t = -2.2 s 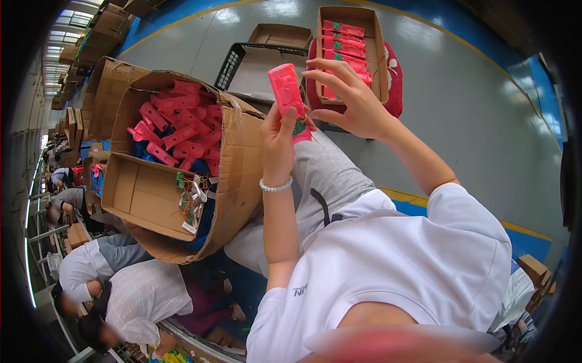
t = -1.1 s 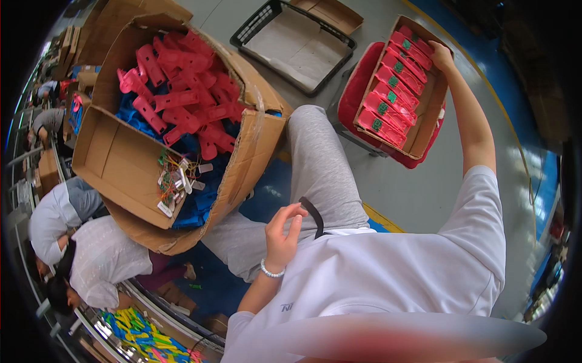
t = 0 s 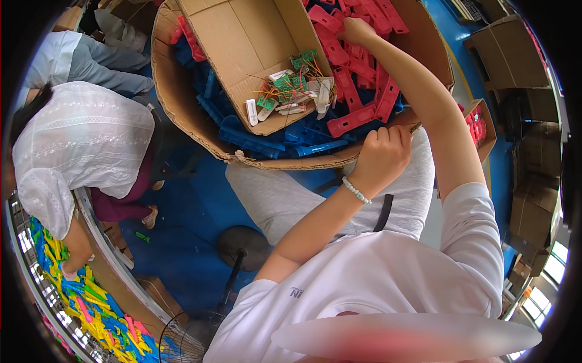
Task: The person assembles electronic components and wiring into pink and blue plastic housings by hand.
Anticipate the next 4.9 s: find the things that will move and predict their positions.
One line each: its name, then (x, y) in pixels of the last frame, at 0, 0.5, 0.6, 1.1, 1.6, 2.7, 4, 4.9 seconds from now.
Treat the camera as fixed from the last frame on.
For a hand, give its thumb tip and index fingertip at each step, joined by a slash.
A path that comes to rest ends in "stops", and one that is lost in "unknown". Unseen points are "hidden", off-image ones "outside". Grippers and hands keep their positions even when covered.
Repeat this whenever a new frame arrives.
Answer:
pink plastic housing: hidden (360, 16) (348, 54) (266, 121) (261, 126) (270, 0) (286, 10) (291, 6)
green circuit board with wires and battery: hidden hidden hidden hidden (293, 60) (302, 17) (284, 25) (293, 21)
left hand: (406, 139)/(395, 135) (405, 125)/(399, 123) (379, 116)/(383, 101) (273, 109)/(278, 90) (270, 114)/(266, 98) (299, 20)/(285, 3) (276, 8)/outside (290, 16)/outside
right hand: (335, 36)/(344, 31) (365, 19)/outside (370, 37)/(346, 7) (285, 36)/(274, 33) (293, 61)/(283, 57) (317, 10)/(308, 5) (295, 20)/(291, 17) (304, 10)/(297, 5)

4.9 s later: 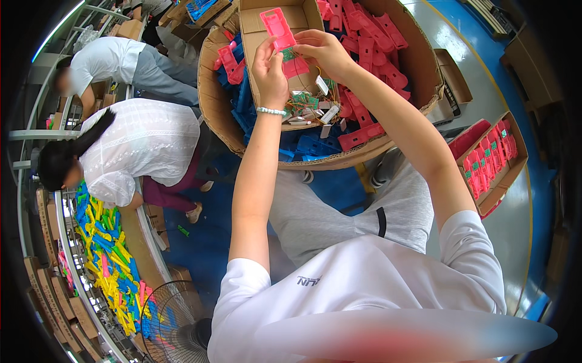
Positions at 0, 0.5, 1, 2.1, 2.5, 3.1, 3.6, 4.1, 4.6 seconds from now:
pink plastic housing: (284, 43) (287, 44) (275, 41) (267, 44) (300, 57) (305, 59) stops
green circuit board with wires and battery: (287, 54) (289, 54) (280, 50) (277, 51) (300, 68) (304, 72) stops
left hand: (281, 52)/(277, 36) (279, 52)/(277, 36) (269, 45)/(267, 33) (270, 43)/(254, 30) (291, 48)/(299, 40) (301, 48)/(310, 45) (292, 46)/(314, 49) (292, 46)/(309, 51) (295, 51)/(292, 51)
right hand: (296, 44)/(293, 41) (296, 46)/(291, 40) (305, 48)/(306, 52) (313, 50)/(309, 42) (314, 27)/(313, 20) (315, 32)/(312, 27) (318, 30)/(311, 16) (306, 35)/(300, 30) (303, 41)/(296, 37)

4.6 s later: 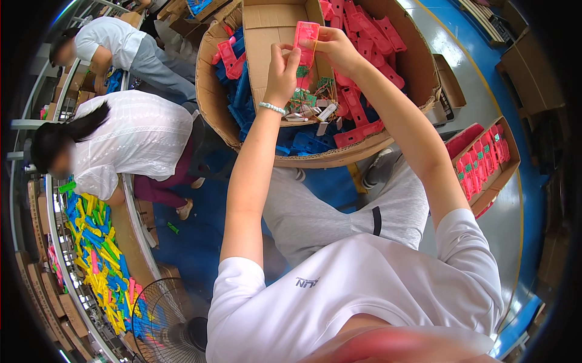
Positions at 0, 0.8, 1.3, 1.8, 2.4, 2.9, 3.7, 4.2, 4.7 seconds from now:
pink plastic housing: (305, 54) (352, 69) (441, 208) (473, 194) (471, 176) (464, 194) (481, 172) hidden hidden
green circuit board with wires and battery: (302, 71) (341, 91) (436, 223) (470, 207) (480, 186) (466, 182) hidden hidden hidden
left hand: (294, 49)/(291, 49) (343, 57)/(354, 65) (446, 213)/(448, 204) (436, 206)/(438, 197) (422, 201)/(426, 195) (418, 203)/(423, 196) (360, 176)/(365, 157) (343, 135)/(338, 126) (325, 125)/(320, 113)
right hand: (303, 39)/(297, 35) (400, 87)/(414, 46) (427, 230)/(435, 215) (461, 211)/(470, 204) (483, 193)/(485, 180) (468, 183)/(476, 167) (480, 168)/(479, 155) (410, 78)/(406, 77) (398, 57)/(397, 56)

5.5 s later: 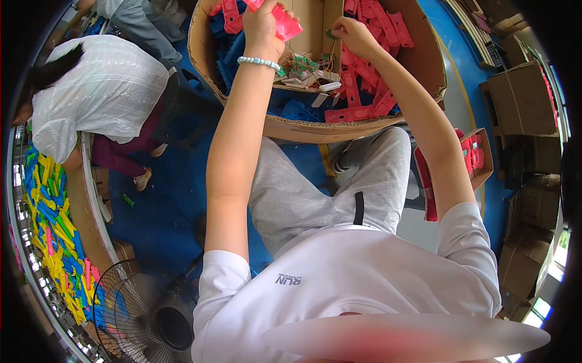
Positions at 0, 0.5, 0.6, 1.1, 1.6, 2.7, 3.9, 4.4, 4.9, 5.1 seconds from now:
pink plastic housing: (276, 15) (301, 11) (301, 10) (293, 8) (292, 7) (307, 5) (304, 7) (299, 8) (311, 9) (295, 8)
green circuit board with wires and battery: (331, 34) (326, 19) (325, 18) (320, 11) (294, 22) (306, 16) (306, 18) (301, 18) (306, 25) (295, 21)
left hand: outside (321, 20)/(314, 6) (320, 19)/(313, 6) (293, 1)/outside (279, 0)/outside (298, 11)/outside (295, 13)/outside (288, 3)/outside (303, 2)/outside (290, 2)/outside
right hand: (335, 34)/(336, 30) (334, 18)/(328, 12) (336, 16)/(330, 14) (328, 7)/(323, 8) (304, 17)/(299, 18) (316, 9)/(316, 7) (316, 14)/(312, 9) (318, 11)/(317, 9) (307, 69)/(306, 69) (315, 48)/(314, 46)

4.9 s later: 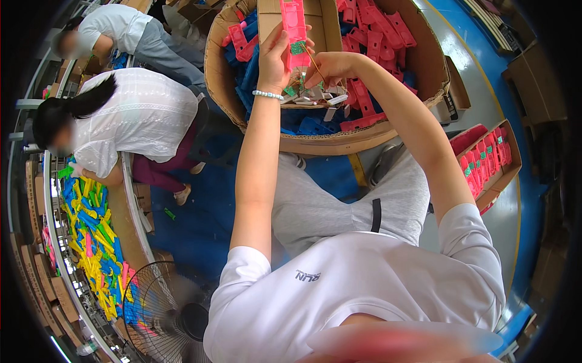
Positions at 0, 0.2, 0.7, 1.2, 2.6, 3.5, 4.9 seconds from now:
pink plastic housing: (295, 33) (283, 34) (302, 47) (309, 48) (310, 43) (288, 36) (454, 208)
green circuit board with wires and battery: (297, 47) (289, 45) (301, 56) (308, 58) (308, 57) (289, 46) (442, 211)
left hand: (285, 29)/(297, 18) (277, 30)/(283, 20) (292, 34)/(306, 39) (300, 35)/(313, 39) (297, 35)/(301, 37) (271, 29)/(279, 22) (454, 204)/(450, 206)
right hand: (308, 88)/(310, 87) (315, 65)/(315, 63) (325, 17)/(324, 12) (320, 18)/(318, 15) (313, 31)/(304, 24) (303, 50)/(300, 41) (467, 217)/(474, 200)

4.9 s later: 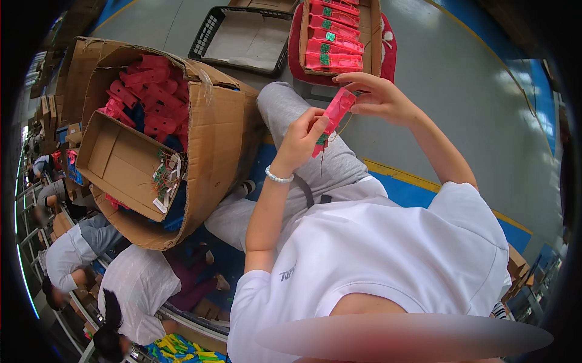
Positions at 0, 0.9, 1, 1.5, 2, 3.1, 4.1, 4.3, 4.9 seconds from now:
pink plastic housing: (332, 120) (327, 137) (329, 139) (330, 136) (331, 125) (352, 23) hidden hidden hidden
pink plastic housing: hidden hidden hidden hidden hidden hidden (158, 100) (130, 178) (144, 248)
left hand: (327, 117)/(331, 119) (326, 145)/(321, 140) (326, 146)/(322, 142) (329, 142)/(321, 131) (328, 108)/(328, 104) (209, 187)/(196, 176) (177, 194)/(173, 189) (133, 214)/(130, 203) (139, 245)/(137, 234)
right hand: (354, 111)/(340, 89) (337, 136)/(335, 123) (339, 138)/(337, 125) (334, 139)/(323, 118) (357, 107)/(334, 92) (366, 38)/(348, 16) (151, 79)/(152, 77) (134, 160)/(137, 157) (171, 143)/(165, 140)

